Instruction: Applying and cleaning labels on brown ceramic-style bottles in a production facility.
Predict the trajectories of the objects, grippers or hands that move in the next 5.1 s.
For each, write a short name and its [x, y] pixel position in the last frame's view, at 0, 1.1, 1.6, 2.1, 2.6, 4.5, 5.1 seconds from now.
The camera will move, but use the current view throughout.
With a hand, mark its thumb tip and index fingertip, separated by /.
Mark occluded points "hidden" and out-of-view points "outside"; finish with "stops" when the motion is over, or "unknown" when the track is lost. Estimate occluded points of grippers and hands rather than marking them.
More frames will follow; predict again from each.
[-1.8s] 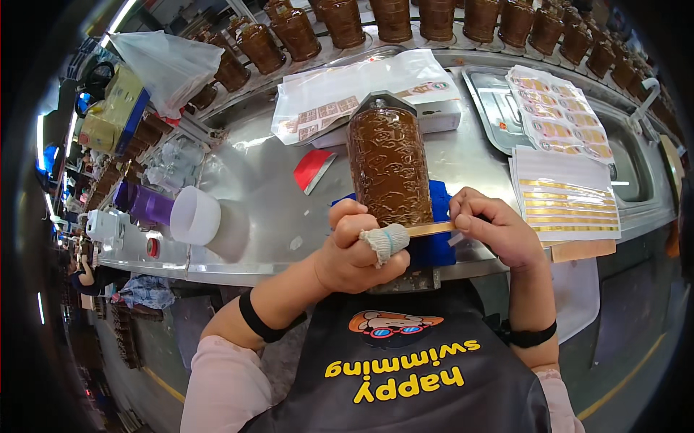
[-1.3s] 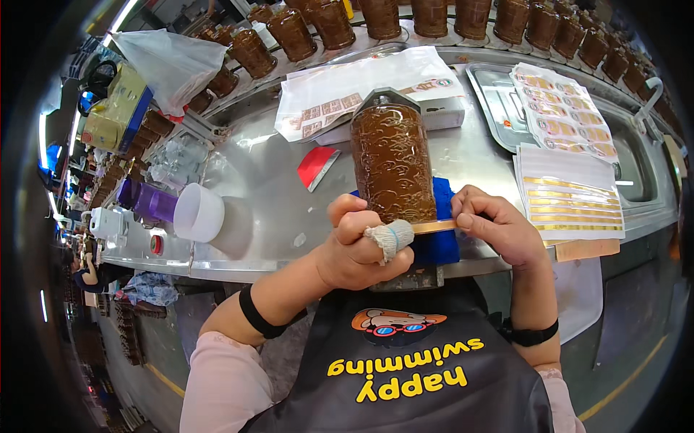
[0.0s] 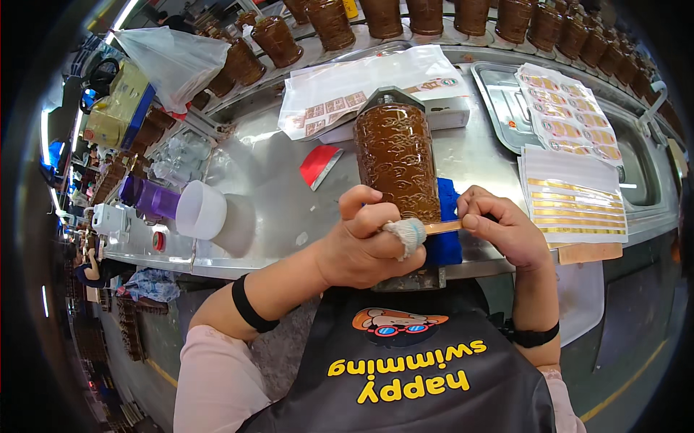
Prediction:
gold label strip: [440, 227] [443, 228] [436, 229] [432, 230] [428, 230] stops
left hand: [401, 253]/[413, 255] [409, 255]/[420, 258] [401, 257]/[412, 259] [393, 251]/[402, 259] [399, 253]/[409, 258] [416, 218]/[405, 210] [416, 221]/[405, 209]
right hand: [464, 224]/[474, 232] [458, 224]/[470, 234] [456, 225]/[469, 236] [453, 227]/[467, 235] [448, 227]/[458, 234] [432, 243]/[451, 233] [434, 242]/[450, 233]

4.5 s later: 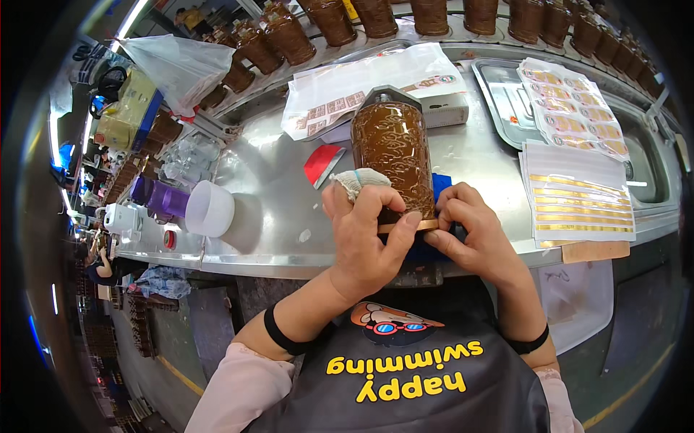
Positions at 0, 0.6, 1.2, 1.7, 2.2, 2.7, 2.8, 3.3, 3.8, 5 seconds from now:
gold label strip: [419, 225] [420, 225] [416, 225] [393, 228] [409, 227] [393, 228] [386, 229] [405, 226] [424, 224] [395, 225]
green scraper with black handle: [458, 231] [458, 230] [461, 237] [454, 239] [456, 239] [459, 238] [460, 239] [462, 237] [460, 235] [435, 228]
left hand: [410, 214]/[399, 207] [410, 218]/[399, 206] [405, 215]/[396, 198] [411, 223]/[399, 203] [391, 231]/[388, 218] [393, 254]/[413, 254] [388, 253]/[408, 253] [398, 244]/[417, 245] [394, 251]/[403, 257] [402, 224]/[377, 178]
right hand: [430, 240]/[448, 230] [431, 239]/[448, 230] [460, 214]/[452, 205] [452, 215]/[443, 208] [456, 216]/[447, 209] [459, 215]/[451, 210] [460, 216]/[453, 211] [462, 216]/[454, 212] [458, 221]/[456, 208] [436, 209]/[441, 199]

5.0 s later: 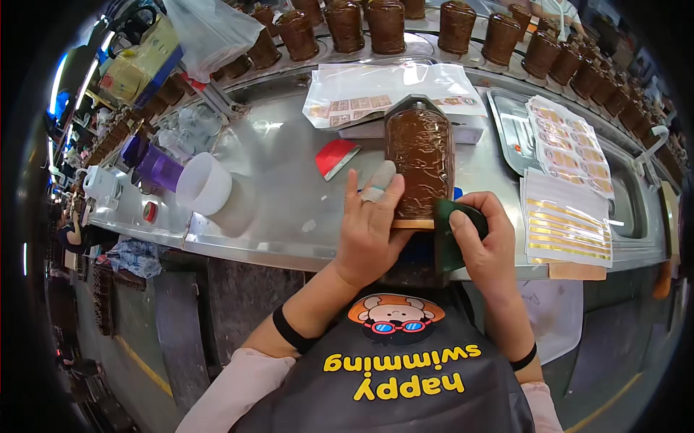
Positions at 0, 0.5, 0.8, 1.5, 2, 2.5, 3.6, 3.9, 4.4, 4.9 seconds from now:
brown embossed bottle: [419, 165] [426, 163] [422, 165] [422, 165] [428, 159] [419, 167] [403, 158] stops
gold label strip: [413, 224] [427, 224] [417, 223] [417, 224] [431, 223] [419, 229] [413, 233] [413, 233] [413, 233] hidden
green scraper with black handle: [452, 232] [458, 232] [458, 234] [458, 237] [461, 236] [466, 237] hidden hidden hidden hidden
left hand: [417, 224]/[408, 177] [422, 224]/[416, 172] [414, 224]/[399, 172] [416, 226]/[404, 171] [428, 227]/[420, 172] [415, 230]/[390, 182] [330, 152]/[330, 118] [332, 164]/[336, 126] [334, 159]/[335, 125] [347, 158]/[344, 129]
right hand: [456, 214]/[460, 206] [461, 213]/[464, 208] [458, 215]/[461, 210] [459, 219]/[461, 215] [463, 220]/[466, 214] [467, 228]/[469, 223] [419, 98]/[391, 101] [429, 90]/[401, 97] [429, 90]/[407, 90] [434, 91]/[429, 91]

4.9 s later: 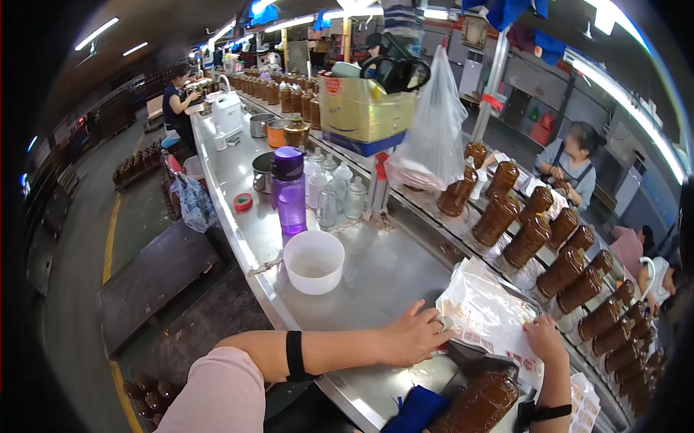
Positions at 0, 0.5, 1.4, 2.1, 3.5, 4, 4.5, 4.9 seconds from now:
left hand: [434, 354]/[453, 330] [435, 352]/[454, 329] [444, 352]/[460, 326] [468, 394]/[467, 388] [465, 416]/[462, 409] [457, 419]/[455, 411] [458, 426]/[460, 414] [455, 421]/[455, 412]
right hand: [530, 336]/[526, 333] [539, 323]/[543, 320] [557, 316]/[562, 315] [473, 399]/[480, 399] [464, 421]/[472, 422] [467, 426]/[472, 426] [469, 427]/[474, 428] [477, 428]/[480, 428]

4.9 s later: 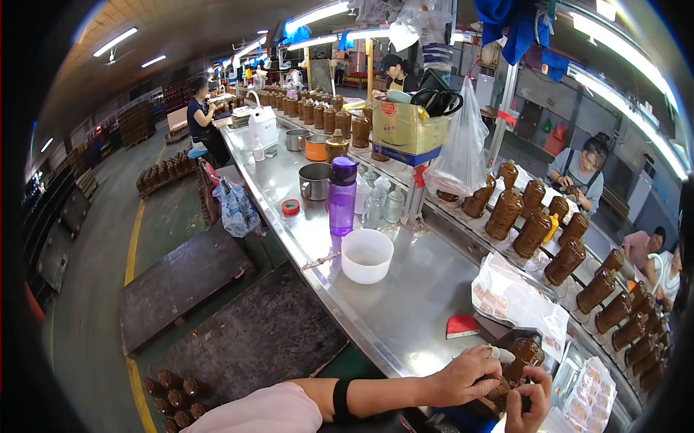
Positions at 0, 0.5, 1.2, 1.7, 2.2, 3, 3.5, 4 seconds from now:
brown embossed bottle: [516, 368] [516, 368] [516, 368] [516, 360] [510, 362] [511, 354] stops
gold label strip: hidden hidden [490, 394] [492, 398] [477, 400] [486, 389] stops
green scraper with black handle: hidden hidden [522, 387] hidden hidden hidden [536, 367] [534, 368]
square gold character label: hidden hidden [504, 372] [540, 378] [560, 385] [513, 359] stops
left hand: [494, 385]/[493, 378] [497, 392]/[493, 385] [499, 367]/[497, 365] [485, 388]/[499, 355] [471, 398]/[487, 345] [510, 351]/[505, 323] [512, 345]/[507, 324] [510, 353]/[508, 324]
right hand: [513, 389]/[516, 390] [510, 393]/[512, 389] [510, 375]/[515, 371] [550, 382]/[552, 383] [569, 367]/[571, 367] [524, 356]/[531, 354] [523, 356]/[529, 362] [523, 358]/[527, 363]

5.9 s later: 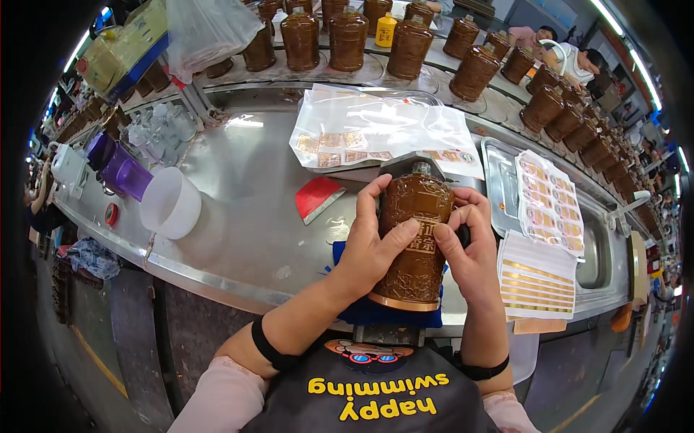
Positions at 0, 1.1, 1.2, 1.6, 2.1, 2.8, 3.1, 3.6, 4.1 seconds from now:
green scraper with black handle: [463, 235] [467, 235] [481, 233] [471, 243] [474, 248] [474, 236] [475, 227] [466, 238] [474, 225]
left hand: [414, 223]/[390, 182] [418, 227]/[389, 179] [419, 225]/[389, 178] [420, 224]/[392, 180] [411, 225]/[389, 178] [406, 231]/[387, 187] [399, 230]/[383, 187] [399, 227]/[394, 187] [413, 234]/[415, 223]
right hand: [433, 229]/[450, 230] [437, 232]/[450, 225] [473, 220]/[474, 199] [470, 223]/[472, 216] [470, 228]/[471, 220] [468, 216]/[467, 207] [466, 208]/[463, 202] [450, 222]/[448, 213] [471, 226]/[467, 208]

